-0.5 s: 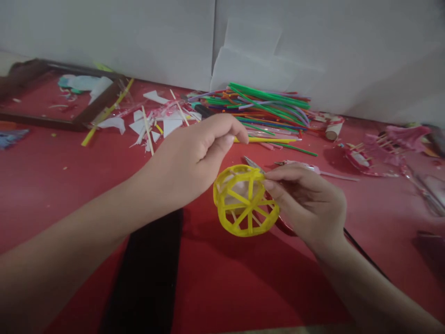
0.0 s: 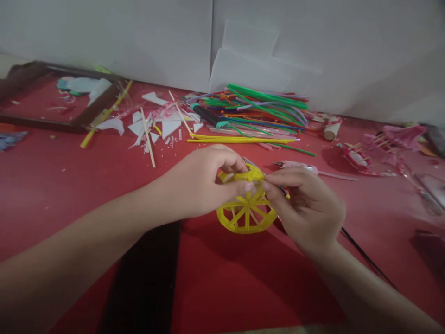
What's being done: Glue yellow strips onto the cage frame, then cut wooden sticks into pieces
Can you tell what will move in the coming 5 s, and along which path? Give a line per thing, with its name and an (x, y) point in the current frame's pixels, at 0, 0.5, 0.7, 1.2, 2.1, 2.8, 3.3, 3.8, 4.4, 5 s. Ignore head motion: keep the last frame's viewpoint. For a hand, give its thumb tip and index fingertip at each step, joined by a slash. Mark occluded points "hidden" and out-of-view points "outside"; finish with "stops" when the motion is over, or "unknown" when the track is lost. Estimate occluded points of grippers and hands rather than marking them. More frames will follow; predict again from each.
yellow round cage frame: (246, 199) (227, 190) (227, 189) (223, 188) (222, 188) (219, 188) (224, 194) (225, 226) (246, 240) (255, 232)
scissors with yellow and red handles: (271, 182) (277, 186) (276, 180) (279, 183) (286, 190) (283, 188) (271, 185) (269, 180) stops
left hand: (253, 183)/(245, 177) (239, 175)/(238, 164) (235, 172)/(235, 163) (230, 166)/(236, 157) (228, 166)/(233, 159) (225, 165)/(229, 156) (224, 166)/(233, 165) (233, 186)/(234, 187) (240, 191)/(227, 208) (244, 193)/(241, 201)
right hand: (267, 184)/(265, 180) (286, 209)/(291, 207) (284, 203)/(290, 192) unknown

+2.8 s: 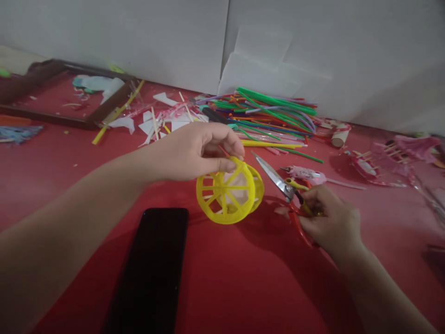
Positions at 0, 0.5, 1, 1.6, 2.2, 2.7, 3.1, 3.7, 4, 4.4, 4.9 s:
yellow round cage frame: (228, 190) (232, 197) (232, 229) (253, 245) (263, 237) (257, 236) (257, 236) (256, 242) (253, 241) (253, 243) (254, 246)
scissors with yellow and red handles: (291, 194) (278, 190) (280, 185) stops
left hand: (236, 168)/(240, 159) (234, 169)/(242, 168) (242, 189)/(242, 191) (248, 194)/(234, 211) (253, 197)/(249, 204) (245, 203)/(243, 204) (245, 206)/(238, 214) (247, 204)/(247, 209) (250, 204)/(248, 209) (247, 204)/(246, 211) (245, 194)/(235, 208)
right hand: (282, 205)/(304, 206) (282, 204)/(286, 195) (260, 222)/(256, 209) (267, 214)/(258, 210) (278, 211)/(268, 206) (273, 208)/(266, 203) (264, 206)/(258, 214) (264, 207)/(257, 211) (261, 207)/(255, 207) (264, 209)/(257, 213) (265, 206)/(249, 209)

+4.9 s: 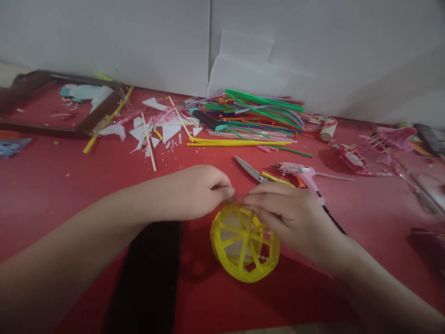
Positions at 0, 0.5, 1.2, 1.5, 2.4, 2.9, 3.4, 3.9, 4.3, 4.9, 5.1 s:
yellow round cage frame: (245, 241) (248, 243) (255, 227) (258, 234) (257, 219) (249, 207) stops
left hand: (236, 193)/(228, 207) (243, 209)/(229, 215) (246, 203)/(234, 209) (251, 216)/(234, 215) (246, 197)/(232, 203) (208, 182)/(213, 186) (213, 188)/(207, 181) (210, 190)/(210, 183) (208, 188)/(207, 180) (162, 145)/(162, 149) (177, 155)/(171, 158)
right hand: (255, 203)/(240, 207) (249, 208)/(249, 215) (253, 196)/(247, 199) (250, 199)/(247, 202) (302, 179)/(302, 175) (312, 174)/(311, 170) (282, 190)/(276, 187) (282, 189)/(280, 186) (282, 190)/(279, 186) (280, 194)/(276, 190) (277, 192)/(271, 187)

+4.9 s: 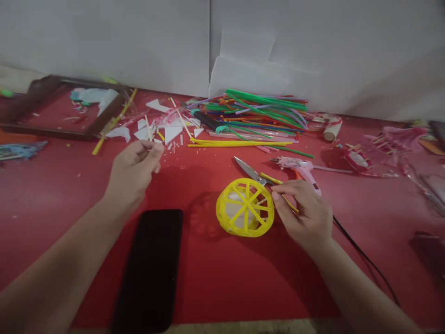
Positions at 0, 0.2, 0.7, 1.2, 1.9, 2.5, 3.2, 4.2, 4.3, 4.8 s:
yellow round cage frame: (245, 207) (245, 207) (245, 207) (246, 215) (235, 209) (238, 215) (237, 215) (234, 216) (235, 216) (232, 212)
left hand: (163, 148)/(163, 151) (178, 158)/(172, 159) (175, 154)/(173, 173) (219, 190)/(219, 198) (229, 229)/(243, 231) (232, 236)/(245, 236) (227, 229)/(244, 229) (237, 247)/(258, 252) (239, 248)/(261, 258) (240, 245)/(254, 252)
right hand: (276, 196)/(272, 192) (273, 194)/(268, 188) (271, 195)/(264, 194) (265, 198)/(264, 207) (255, 232)/(255, 218) (257, 234)/(254, 234) (257, 235)/(248, 231) (256, 242)/(253, 246) (257, 242)/(254, 246) (254, 238)/(250, 244)

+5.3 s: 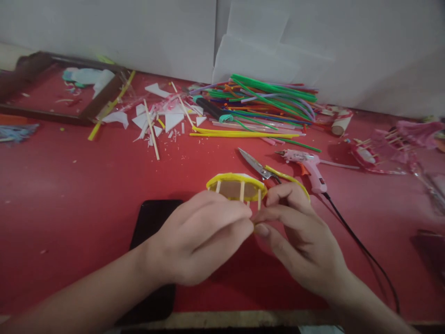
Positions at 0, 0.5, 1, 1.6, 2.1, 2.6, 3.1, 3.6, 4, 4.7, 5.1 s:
yellow round cage frame: (236, 199) (235, 226) (255, 231) (243, 204) (256, 209) (252, 214) (245, 193) (245, 193) (244, 196) (246, 223) (247, 223)
left hand: (237, 225)/(253, 229) (229, 189)/(224, 186) (247, 214)/(237, 224) (226, 193)/(214, 209) (231, 190)/(229, 207) (234, 204)/(221, 213) (225, 192)/(214, 202) (225, 189)/(213, 199) (224, 192)/(212, 202) (228, 203)/(218, 212) (230, 202)/(220, 211)
right hand: (259, 227)/(254, 222) (256, 208)/(255, 196) (264, 199)/(258, 189) (270, 195)/(270, 201) (276, 191)/(279, 202) (273, 194)/(274, 203) (268, 193)/(270, 199) (273, 193)/(275, 200) (271, 197)/(273, 204) (271, 200)/(269, 209) (270, 203)/(268, 217)

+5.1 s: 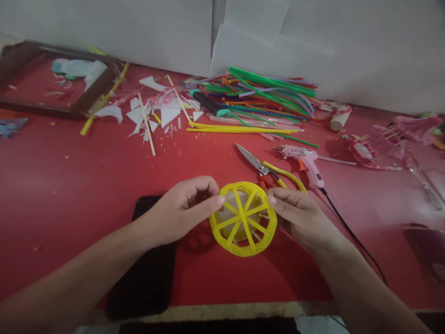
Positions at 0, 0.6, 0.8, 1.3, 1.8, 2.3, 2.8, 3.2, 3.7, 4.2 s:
yellow round cage frame: (243, 218) (245, 223) (246, 225) (246, 226) (244, 217) (237, 182) (232, 187) (233, 184) (239, 181) (239, 184)
left hand: (226, 198)/(216, 207) (226, 198)/(216, 207) (228, 201)/(218, 210) (228, 204)/(219, 214) (227, 198)/(217, 210) (226, 197)/(206, 199) (236, 217)/(215, 159) (227, 209)/(211, 158) (234, 226)/(206, 158) unknown
right hand: (266, 198)/(265, 213) (278, 212)/(284, 230) (280, 216)/(275, 229) (272, 220)/(271, 232) (270, 192)/(280, 215) (263, 194)/(257, 170) (255, 206)/(254, 177) (254, 201)/(251, 191) (257, 202)/(249, 201) (259, 209)/(255, 204)

